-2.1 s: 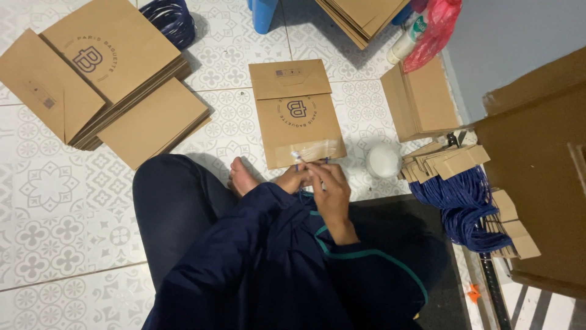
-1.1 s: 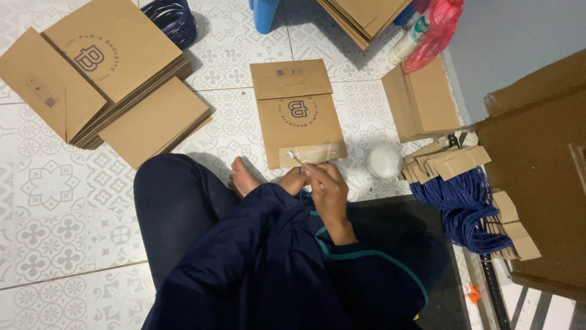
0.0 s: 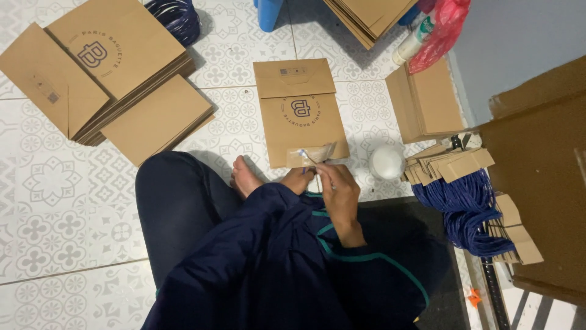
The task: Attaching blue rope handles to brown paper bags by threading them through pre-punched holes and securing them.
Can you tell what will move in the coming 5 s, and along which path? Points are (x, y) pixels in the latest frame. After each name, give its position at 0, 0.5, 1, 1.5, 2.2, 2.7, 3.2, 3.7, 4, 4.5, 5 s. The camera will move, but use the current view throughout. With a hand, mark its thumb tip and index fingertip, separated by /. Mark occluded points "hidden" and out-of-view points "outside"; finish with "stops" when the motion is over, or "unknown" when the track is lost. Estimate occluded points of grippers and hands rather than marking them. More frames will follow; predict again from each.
blue rope handle with paper strip: (311, 159) (311, 158) (311, 158) (310, 159) (309, 158) (309, 158) (310, 157) (309, 157) (308, 157) (307, 151) (384, 142)
thin glue brush: (317, 168) (317, 168) (319, 168) (319, 170) (307, 173) (304, 173) (312, 167) (313, 168) (358, 166) (381, 165) (396, 163)
left hand: (318, 169)/(322, 169) (315, 169)/(320, 170) (317, 168)/(320, 167) (315, 171)/(317, 177) (322, 163)/(325, 168) (315, 170)/(315, 172) (316, 169)/(321, 172) (317, 165)/(323, 166) (324, 170)/(328, 169) (314, 168)/(314, 152) (313, 167)/(313, 163)
right hand: (321, 170)/(317, 165) (322, 169)/(320, 164) (322, 167)/(325, 162) (322, 171)/(319, 166) (311, 174)/(307, 169) (308, 173)/(303, 169) (316, 168)/(313, 163) (316, 168)/(313, 163) (359, 163)/(359, 159) (366, 157)/(367, 151) (395, 160)/(400, 154)

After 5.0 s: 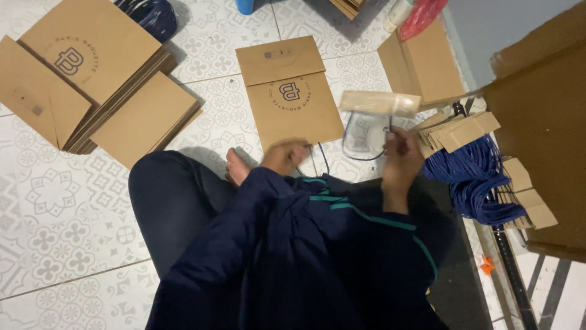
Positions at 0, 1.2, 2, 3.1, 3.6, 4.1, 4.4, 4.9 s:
blue rope handle with paper strip: (375, 117) (310, 149) (311, 156) (300, 114) (300, 108) (301, 109) (307, 158) (305, 160)
left hand: (305, 152)/(306, 148) (291, 127)/(297, 122) (290, 145)/(293, 127) (274, 127)/(278, 122) (275, 124)/(278, 116) (275, 124)/(278, 118) (286, 142)/(290, 136) (280, 150)/(283, 143)
right hand: (388, 135)/(394, 128) (327, 155)/(327, 149) (329, 148)/(327, 141) (315, 119)/(323, 120) (316, 117)/(320, 120) (316, 118)/(320, 121) (320, 136)/(319, 135) (317, 138)/(314, 134)

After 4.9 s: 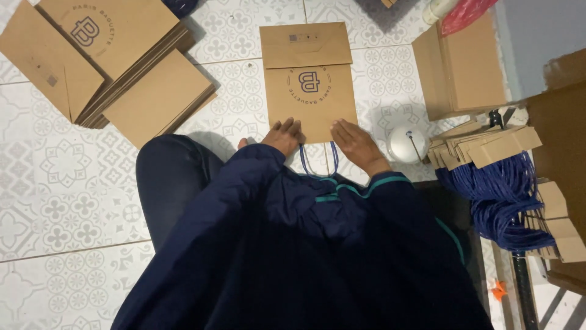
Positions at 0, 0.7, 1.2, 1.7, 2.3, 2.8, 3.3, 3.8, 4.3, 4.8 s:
blue rope handle with paper strip: (319, 158) (323, 92) (323, 93) (323, 95) (309, 156) (309, 156) (309, 156) (309, 156) hidden hidden
left hand: (293, 144)/(298, 136) (293, 109)/(294, 106) (289, 114)/(290, 111) (287, 117)/(288, 112) (298, 152)/(308, 128) (309, 115)/(308, 94) (308, 114)/(307, 91) (313, 131)/(315, 110) (312, 144)/(317, 117) (313, 160)/(308, 125)
right hand: (334, 135)/(332, 130) (337, 112)/(337, 110) (340, 113)/(340, 112) (339, 111)/(340, 111) (330, 140)/(322, 124) (309, 126)/(307, 106) (308, 119)/(310, 95) (317, 128)/(328, 107) (318, 127)/(328, 108) (309, 123)/(320, 103)

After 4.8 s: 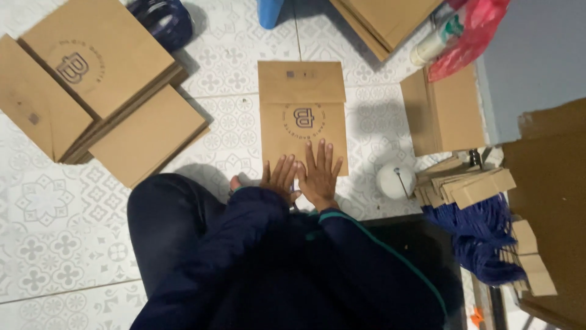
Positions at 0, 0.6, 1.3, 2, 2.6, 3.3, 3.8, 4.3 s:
brown paper bag with logo: (302, 118) (281, 140) stops
blue rope handle with paper strip: hidden (313, 205) hidden hidden hidden (332, 193) stops
left hand: (302, 196)/(297, 163) (307, 166)/(298, 154) (280, 127)/(277, 110) (283, 129)/(280, 111) (285, 142)/(281, 123) (283, 153)/(275, 128) (282, 147)/(272, 129) (286, 147)/(282, 131)
right hand: (299, 164)/(309, 143) (313, 177)/(302, 162) (271, 90)/(274, 76) (274, 93)/(275, 79) (274, 89)/(276, 72) (272, 126)/(274, 111) (278, 126)/(279, 111) (278, 129)/(279, 114)

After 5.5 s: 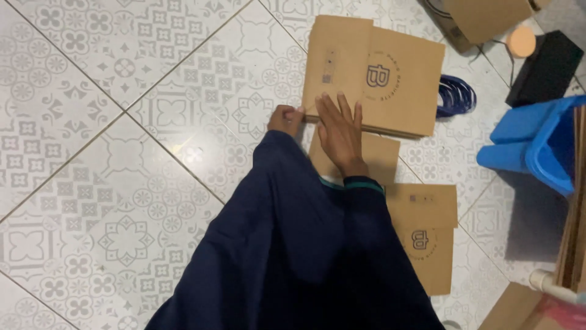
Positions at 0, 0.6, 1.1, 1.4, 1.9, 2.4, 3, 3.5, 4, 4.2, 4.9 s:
brown paper bag with logo: (418, 238) (418, 238) (418, 238) (418, 238) (418, 238) (421, 237) (424, 239) (440, 263) (405, 125) (394, 80) (376, 71)
blue rope handle with paper strip: hidden hidden hidden hidden hidden (429, 314) (444, 325) outside (493, 201) (525, 96) (476, 58)
left hand: (303, 110)/(294, 111) (307, 111)/(300, 110) (307, 113)/(301, 109) (302, 126)/(300, 127) (307, 115)/(296, 110) (397, 211)/(397, 204) (410, 199)/(409, 182) (437, 230)/(435, 220) (305, 125)/(310, 104) (307, 98)/(308, 77) (320, 81)/(311, 65)
right hand: (320, 123)/(317, 99) (312, 124)/(308, 104) (319, 119)/(314, 106) (314, 118)/(308, 102) (340, 105)/(337, 95) (409, 287)/(415, 283) (421, 295)/(427, 295) (437, 306)/(441, 304) (472, 171)/(496, 158) (467, 100)/(484, 84) (437, 79)/(446, 69)

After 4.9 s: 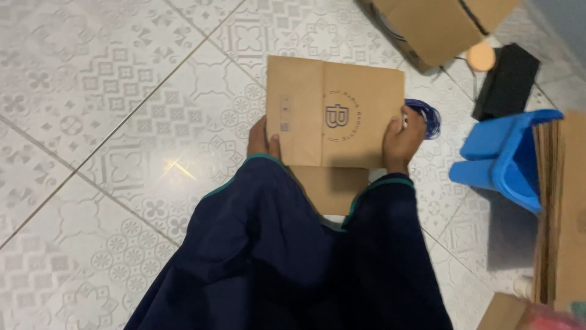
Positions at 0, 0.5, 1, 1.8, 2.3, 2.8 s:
blue rope handle with paper strip: (421, 117) (428, 122) (435, 104) (430, 106) (433, 109) (429, 121)
right hand: (397, 116)/(404, 106) (394, 157)/(408, 150) (395, 156)/(404, 146) (390, 159)/(395, 146) (392, 161)/(397, 149) (395, 149)/(405, 142)

